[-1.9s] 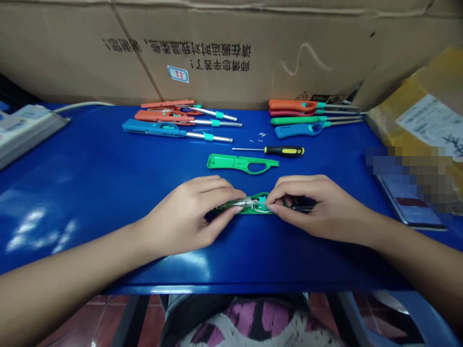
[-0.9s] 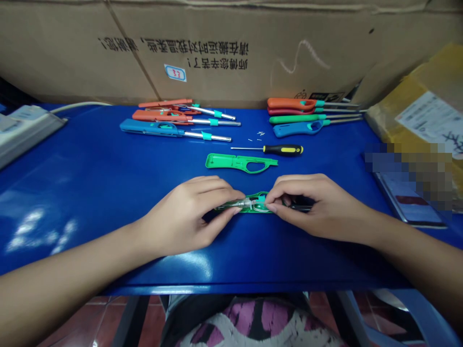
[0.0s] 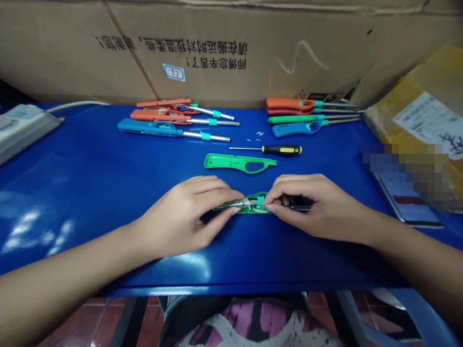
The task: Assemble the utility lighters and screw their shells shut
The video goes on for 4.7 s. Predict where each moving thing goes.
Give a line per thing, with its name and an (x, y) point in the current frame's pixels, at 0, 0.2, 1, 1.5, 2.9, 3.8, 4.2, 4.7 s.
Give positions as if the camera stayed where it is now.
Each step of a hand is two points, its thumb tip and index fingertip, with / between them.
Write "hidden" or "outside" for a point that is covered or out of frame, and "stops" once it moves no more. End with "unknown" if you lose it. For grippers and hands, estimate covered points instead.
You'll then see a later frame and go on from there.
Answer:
left hand: (238, 210)/(249, 201) (238, 211)/(249, 202) (239, 210)/(251, 202) (237, 212)/(249, 202) (244, 218)/(254, 207) stops

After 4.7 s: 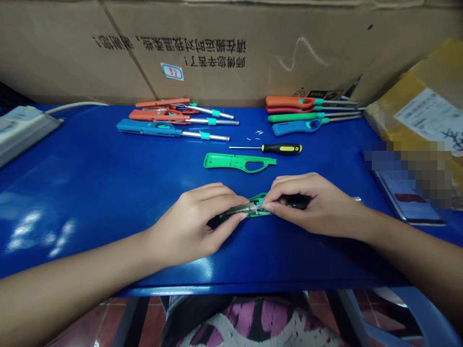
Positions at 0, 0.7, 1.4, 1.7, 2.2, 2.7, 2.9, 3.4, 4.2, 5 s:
left hand: (245, 216)/(256, 207) (244, 215)/(255, 204) (245, 214)/(253, 203) (246, 214)/(254, 203) (243, 212)/(254, 198) (247, 213)/(258, 200) (247, 213)/(258, 202) (246, 210)/(257, 198) (248, 214)/(262, 201) (245, 212)/(256, 198)

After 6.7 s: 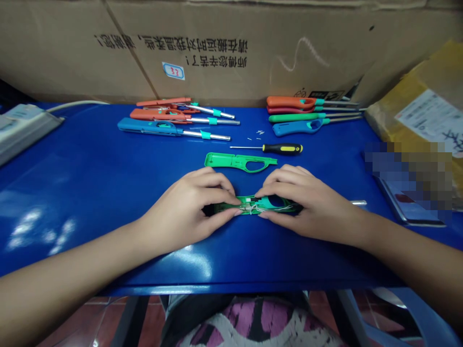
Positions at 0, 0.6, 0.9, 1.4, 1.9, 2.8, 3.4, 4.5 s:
clear lighter fuel tank: (229, 205) (231, 202) (238, 204) (239, 206) (239, 206) (238, 208) (237, 204) hidden
left hand: (240, 210)/(244, 209) (239, 203)/(251, 196) (242, 223)/(266, 213) (243, 220)/(264, 209) (243, 221)/(265, 209) (243, 224)/(263, 212) (241, 222)/(264, 214) (238, 221)/(263, 213)
right hand: (263, 213)/(256, 202) (280, 205)/(269, 184) (273, 208)/(264, 193) (268, 207)/(258, 194) (269, 205)/(258, 193) (268, 204)/(258, 192) (267, 206)/(257, 193) (270, 205)/(263, 200)

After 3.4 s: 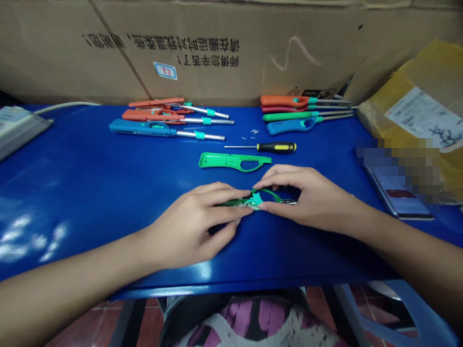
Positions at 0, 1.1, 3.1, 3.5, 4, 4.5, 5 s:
green lighter shell cover: (234, 162) (234, 162) (234, 162) (234, 162) (235, 162) (235, 167) (243, 173)
left hand: (236, 221)/(258, 212) (233, 221)/(257, 211) (235, 220)/(257, 212) (229, 219)/(255, 211) (234, 203)/(256, 186) (217, 174)/(219, 158) (227, 179)/(230, 177)
right hand: (262, 204)/(252, 192) (264, 204)/(258, 198) (258, 202)/(253, 197) (288, 204)/(300, 203) (275, 168)/(271, 164) (267, 167)/(271, 165) (289, 175)/(289, 173)

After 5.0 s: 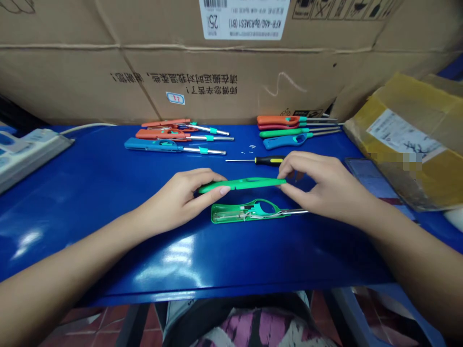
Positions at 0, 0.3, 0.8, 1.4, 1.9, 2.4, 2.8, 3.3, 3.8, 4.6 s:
green utility lighter body with metal nozzle: (252, 211) (253, 214) (252, 215) (253, 215) (246, 205) (245, 202) (243, 202) (246, 209) (246, 210) (243, 196)
green lighter shell cover: (242, 184) (247, 205) (248, 209) (249, 210) (245, 199) (242, 198) (242, 198) (245, 206) (245, 212) (242, 199)
left hand: (229, 189)/(231, 188) (238, 218)/(244, 201) (237, 222)/(242, 207) (239, 223)/(239, 204) (235, 215)/(238, 201) (235, 213)/(241, 208) (230, 212)/(237, 204) (245, 202)/(250, 199) (237, 224)/(242, 210) (225, 209)/(234, 199)
right hand: (282, 185)/(282, 184) (269, 212)/(262, 194) (266, 218)/(257, 204) (266, 220)/(256, 206) (265, 207)/(253, 197) (262, 204)/(254, 199) (265, 201)/(266, 197) (256, 216)/(243, 195) (257, 218)/(247, 202) (270, 195)/(271, 196)

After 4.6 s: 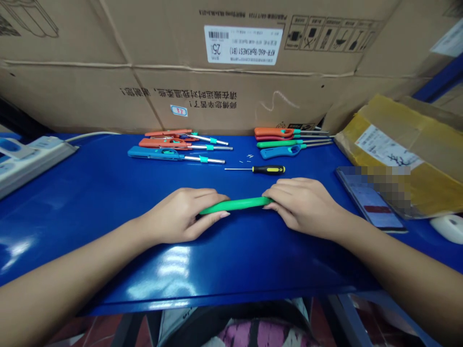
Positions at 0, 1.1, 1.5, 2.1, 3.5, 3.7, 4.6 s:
green utility lighter body with metal nozzle: (241, 203) (245, 200) (249, 206) (255, 212) (260, 214) stops
green lighter shell cover: (240, 206) (244, 205) (248, 211) (253, 216) (259, 218) stops
black and yellow screwdriver: (260, 170) (260, 170) (260, 170) (260, 170) (261, 168) (262, 175) (254, 192)
small silver screw: (241, 161) (241, 161) (241, 161) (241, 161) hidden hidden (219, 187)
left hand: (224, 215)/(233, 206) (228, 200)/(231, 199) (229, 218)/(236, 206) (231, 230)/(237, 210) (237, 163)/(238, 162) (244, 162)/(245, 157) (224, 181)/(228, 171)
right hand: (267, 203)/(268, 203) (266, 195)/(269, 197) (254, 219)/(251, 195) (254, 220)/(251, 209) (272, 178)/(267, 163) (273, 181)/(271, 173) (264, 197)/(262, 192)

